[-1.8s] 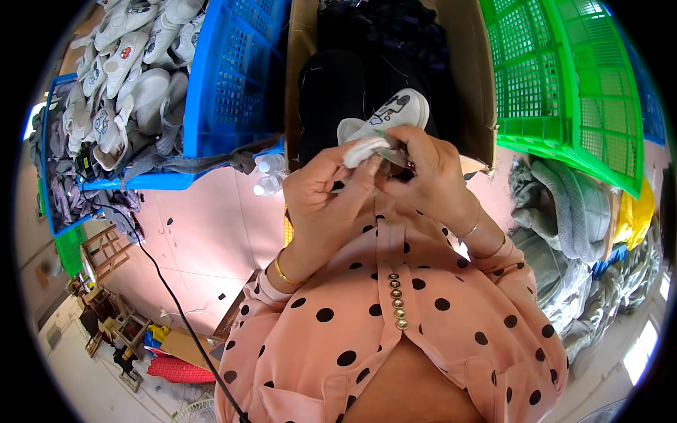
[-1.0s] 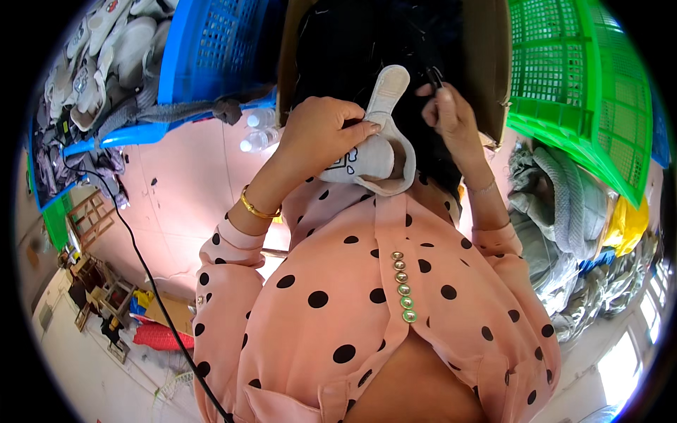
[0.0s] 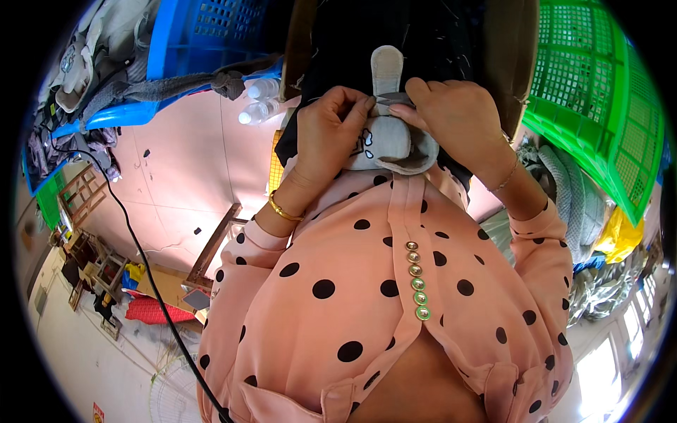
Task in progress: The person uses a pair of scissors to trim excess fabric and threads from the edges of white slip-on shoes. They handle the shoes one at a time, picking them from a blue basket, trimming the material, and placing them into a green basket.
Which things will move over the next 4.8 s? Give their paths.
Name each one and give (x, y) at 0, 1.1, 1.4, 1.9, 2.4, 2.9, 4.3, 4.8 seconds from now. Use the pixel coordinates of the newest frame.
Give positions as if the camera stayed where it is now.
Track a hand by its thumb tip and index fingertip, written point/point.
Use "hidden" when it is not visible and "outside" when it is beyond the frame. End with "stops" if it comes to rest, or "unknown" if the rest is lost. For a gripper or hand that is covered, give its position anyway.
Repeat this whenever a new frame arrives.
small metal thread scissors: (397, 100) (413, 74) (416, 70) (398, 97) (389, 96) (401, 83) (383, 103) (431, 62)
left hand: (369, 100)/(366, 104) (361, 96)/(357, 92) (368, 105)/(368, 97) (368, 105)/(368, 96) (368, 106)/(364, 98) (359, 101)/(353, 95) (380, 122)/(369, 110) (382, 125)/(375, 111)
right hand: (398, 111)/(427, 103) (386, 77)/(400, 66) (401, 86)/(426, 74) (398, 108)/(428, 97) (393, 107)/(416, 97) (400, 97)/(427, 89) (428, 115)/(421, 105) (405, 75)/(415, 57)

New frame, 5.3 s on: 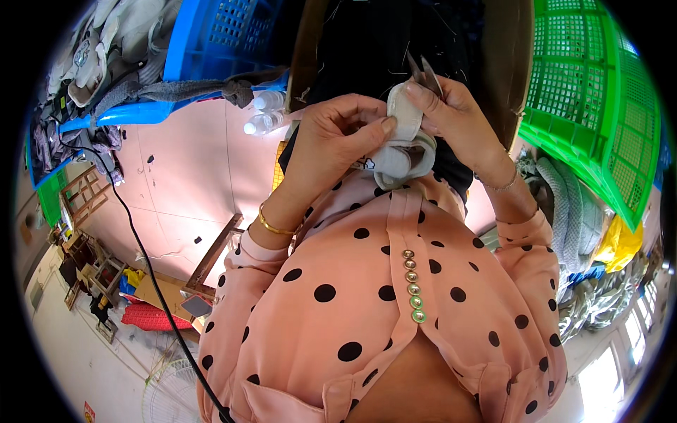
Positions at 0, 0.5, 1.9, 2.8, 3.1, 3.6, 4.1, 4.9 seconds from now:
white child's shoe with strap and cartoon print: (394, 153) (391, 155) (384, 156) (386, 152) (387, 153) (389, 155) (391, 150) (384, 142)
small metal thread scissors: (427, 79) (423, 103) (392, 101) (415, 108) (411, 110) (410, 112) (422, 94) (430, 74)
left hand: (389, 124)/(391, 113) (386, 121)/(387, 112) (378, 118)/(383, 117) (381, 118)/(386, 113) (386, 119)/(389, 115) (386, 121)/(389, 115) (394, 112)/(387, 98) (349, 91)/(352, 83)
right hand: (407, 88)/(401, 95) (415, 116)/(453, 109) (382, 110)/(398, 112) (406, 122)/(445, 117) (402, 124)/(439, 118) (404, 119)/(440, 116) (403, 103)/(398, 105) (410, 83)/(407, 97)

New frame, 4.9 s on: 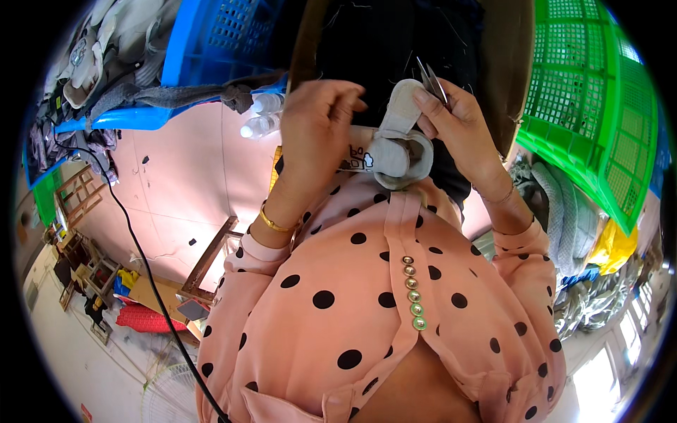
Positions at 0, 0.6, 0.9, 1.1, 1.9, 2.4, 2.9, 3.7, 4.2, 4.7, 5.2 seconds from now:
white child's shoe with strap and cartoon print: (385, 152) (384, 153) (386, 154) (386, 153) (379, 163) (394, 163) (407, 167) (409, 171) stops
small metal thread scissors: (433, 84) (429, 86) (429, 86) (433, 81) (446, 90) (447, 99) (447, 97) (440, 80) (443, 79) (493, 44) (457, 35)
left hand: (351, 99)/(353, 90) (339, 86)/(338, 70) (383, 111)/(386, 105) (368, 99)/(369, 96) (375, 116)/(376, 104) (385, 104)/(387, 81) (390, 108)/(395, 80) (397, 116)/(406, 80) (403, 121)/(418, 77) (398, 116)/(413, 80) (404, 118)/(420, 93)
right hand: (413, 93)/(409, 107) (411, 93)/(407, 106) (411, 93)/(408, 105) (414, 88)/(406, 101) (426, 101)/(443, 93) (423, 115)/(469, 105) (427, 118)/(472, 113) (416, 100)/(480, 99) (428, 96)/(485, 98) (457, 85)/(491, 74) (460, 29)/(485, 14)

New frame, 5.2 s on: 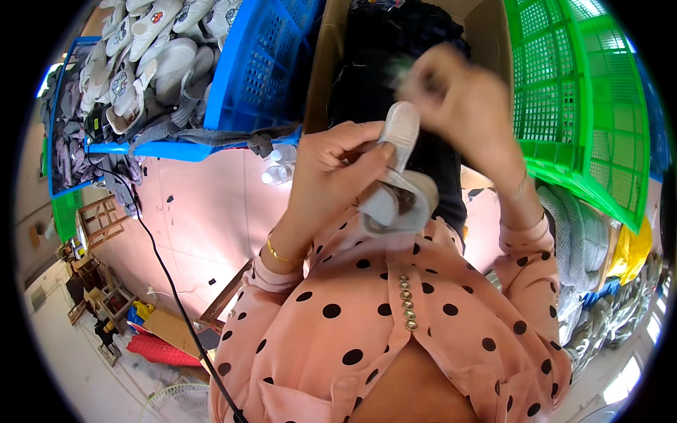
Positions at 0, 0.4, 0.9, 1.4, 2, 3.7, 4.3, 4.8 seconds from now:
white child's shoe with strap and cartoon print: (388, 195) (380, 193) (384, 171) (403, 162) (394, 134) (394, 158) (412, 156) (408, 147)
small metal thread scissors: (421, 80) (492, 52) (460, 76) (446, 85) (466, 73) (443, 122) (440, 109) (446, 98)
left hand: (383, 151)/(394, 132) (379, 146)/(389, 128) (376, 136)/(383, 118) (382, 127)/(385, 114) (397, 112)/(393, 96) (381, 89)/(385, 98) (391, 147)/(394, 137) (391, 142)/(381, 114)
right hand: (422, 76)/(440, 57) (452, 58)/(460, 53) (432, 80)/(429, 88) (414, 95)/(416, 108) (428, 84)/(434, 83) (414, 136)/(435, 116) (416, 123)/(416, 131) (422, 110)/(421, 121)

